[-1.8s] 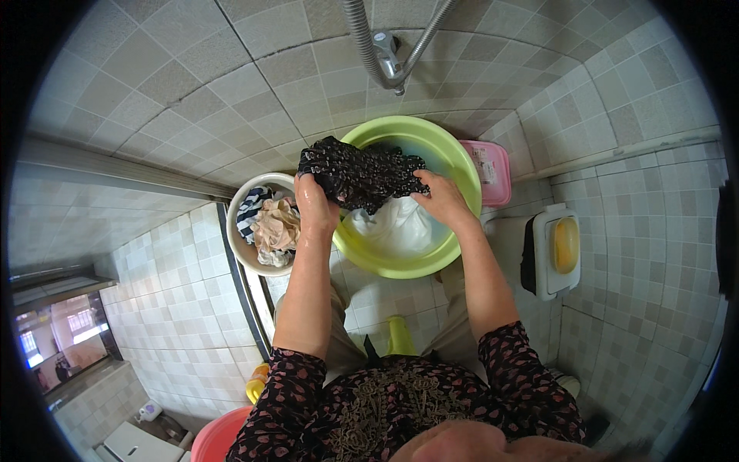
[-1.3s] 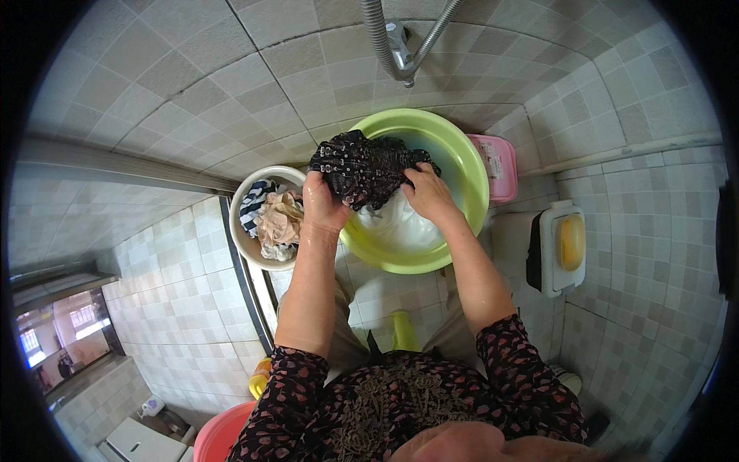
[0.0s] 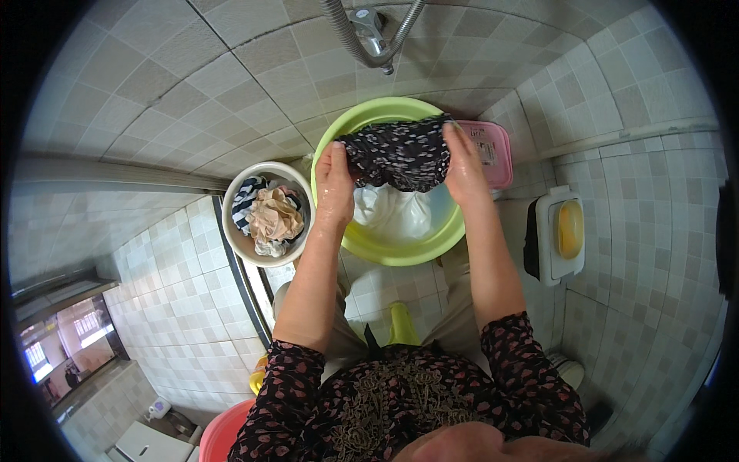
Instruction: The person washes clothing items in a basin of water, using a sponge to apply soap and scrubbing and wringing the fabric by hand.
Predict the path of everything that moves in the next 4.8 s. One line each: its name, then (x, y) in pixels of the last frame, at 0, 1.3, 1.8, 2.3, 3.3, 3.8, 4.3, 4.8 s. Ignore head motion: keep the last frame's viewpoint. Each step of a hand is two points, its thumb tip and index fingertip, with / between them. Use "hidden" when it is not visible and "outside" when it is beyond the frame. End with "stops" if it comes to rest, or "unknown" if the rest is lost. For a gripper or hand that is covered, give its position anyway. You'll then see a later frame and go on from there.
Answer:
black patterned garment: (395, 155) (382, 166) stops
pink container lid: (487, 152) (487, 152) (484, 152) (484, 152) (497, 147) (494, 136) (483, 128) (478, 124)
pink detergent container: (491, 167) (491, 167) (491, 167) (489, 168) (480, 154) stops
left hand: (338, 143)/(356, 143) (392, 197)/(378, 192) (408, 201)/(399, 194) stops
right hand: (453, 124)/(435, 123) (409, 164)/(413, 153) (503, 169)/(502, 173) (482, 173)/(483, 189) (509, 167)/(501, 173) (509, 150)/(501, 160) (500, 130)/(494, 137) (492, 120)/(487, 128)

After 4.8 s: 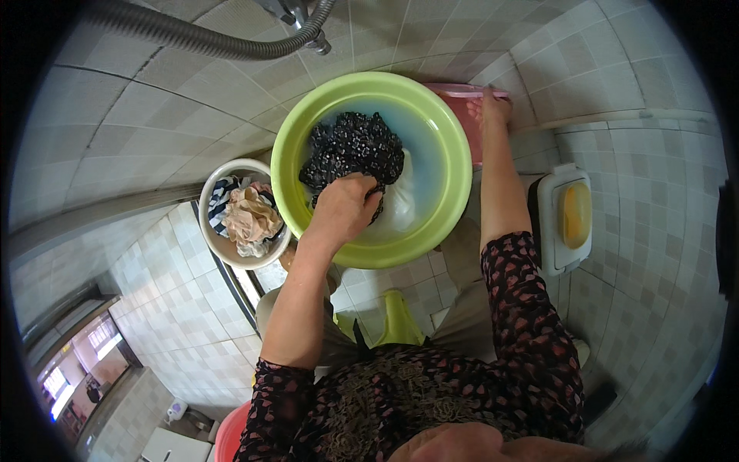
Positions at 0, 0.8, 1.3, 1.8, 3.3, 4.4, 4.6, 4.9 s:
black patterned garment: (352, 154) (359, 154) (360, 153) (365, 153) (367, 151) (357, 158) stops
pink container lid: (465, 91) (454, 80) stops
white detergent scoop: hidden hidden hidden hidden hidden (494, 112) (493, 105) (447, 112)
left hand: (377, 196)/(370, 193) (378, 197)/(371, 190) (376, 197)/(371, 187) (378, 194)/(370, 188) (379, 193)/(371, 191) (352, 190)/(342, 190) (348, 189)/(339, 187) (338, 194)/(328, 192)
right hand: (482, 86)/(477, 95) (474, 121)/(477, 119) (456, 142)/(460, 139) (465, 129)/(465, 131) (438, 130)/(437, 128) (503, 124)/(501, 132) (508, 120)/(504, 126) (476, 134)/(461, 144)

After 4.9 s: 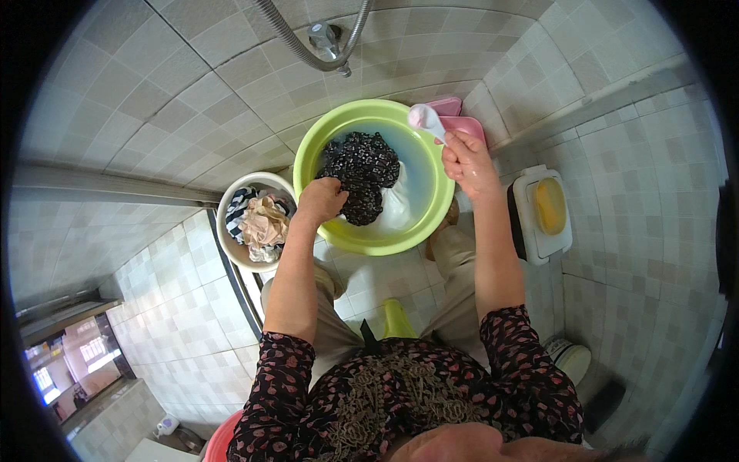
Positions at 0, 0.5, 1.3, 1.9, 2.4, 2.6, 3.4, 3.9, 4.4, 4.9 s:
black patterned garment: (359, 169) (357, 169) (356, 171) (359, 169) (359, 169) (357, 170) (335, 171) (341, 170) (360, 163) (348, 163)
white detergent scoop: (427, 120) (394, 127) (389, 142) (478, 140) hidden hidden hidden hidden hidden hidden
left hand: (346, 195)/(337, 195) (353, 199)/(343, 198) (347, 193)/(342, 191) (348, 194)/(341, 194) (348, 197)/(341, 195) (346, 196)/(340, 196) (332, 162)/(346, 155) (314, 157)/(329, 152) (339, 155)/(351, 150) (320, 148)/(340, 140)
right hand: (449, 134)/(439, 143) (418, 138)/(411, 150) (413, 147)/(408, 160) (488, 148)/(485, 155) (463, 139)/(464, 132) (399, 144)/(400, 126) (336, 173)/(346, 168) (338, 190)/(351, 177) (364, 153)/(375, 131) (359, 172)/(362, 150)

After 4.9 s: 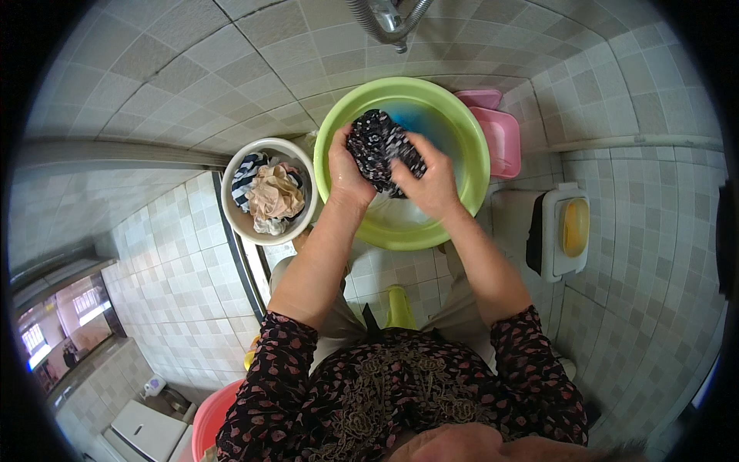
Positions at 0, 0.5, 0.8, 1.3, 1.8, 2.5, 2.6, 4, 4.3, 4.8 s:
black patterned garment: (382, 149) (391, 158) (409, 150) (366, 168) (363, 173) (419, 159) (412, 167) (398, 146) (394, 146) (385, 146)
left hand: (350, 126)/(375, 120) (372, 136)/(390, 141) (377, 129)/(394, 133) (331, 129)/(351, 134) (334, 126)/(353, 131) (380, 135)/(396, 139) (375, 134)/(395, 137) (372, 127)/(391, 124) (362, 127)/(382, 123) (351, 122)/(370, 121)
right hand: (395, 163)/(401, 137) (383, 163)/(397, 143) (429, 128)/(429, 115) (360, 200)/(374, 181) (346, 220)/(351, 198) (452, 136)/(438, 129) (438, 143)/(423, 137) (421, 134)/(425, 121) (417, 138)/(420, 125) (408, 142)/(414, 117)

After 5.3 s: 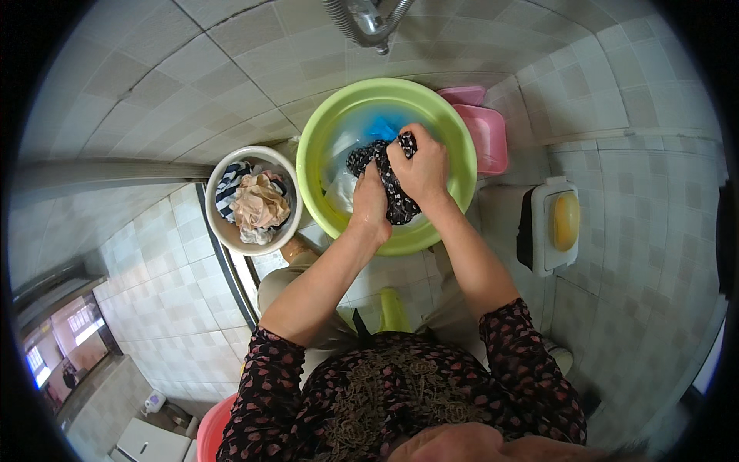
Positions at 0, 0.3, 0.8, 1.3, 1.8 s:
black patterned garment: (389, 173) (366, 170) (404, 164) (354, 171) (370, 177)
left hand: (365, 158)/(384, 156) (339, 145)/(362, 145) (386, 149)/(396, 145) (322, 135)/(357, 132) (355, 152)/(378, 151)
right hand: (387, 147)/(397, 138) (345, 209)/(353, 194) (426, 127)/(429, 114) (357, 212)/(350, 175) (371, 196)/(371, 179)

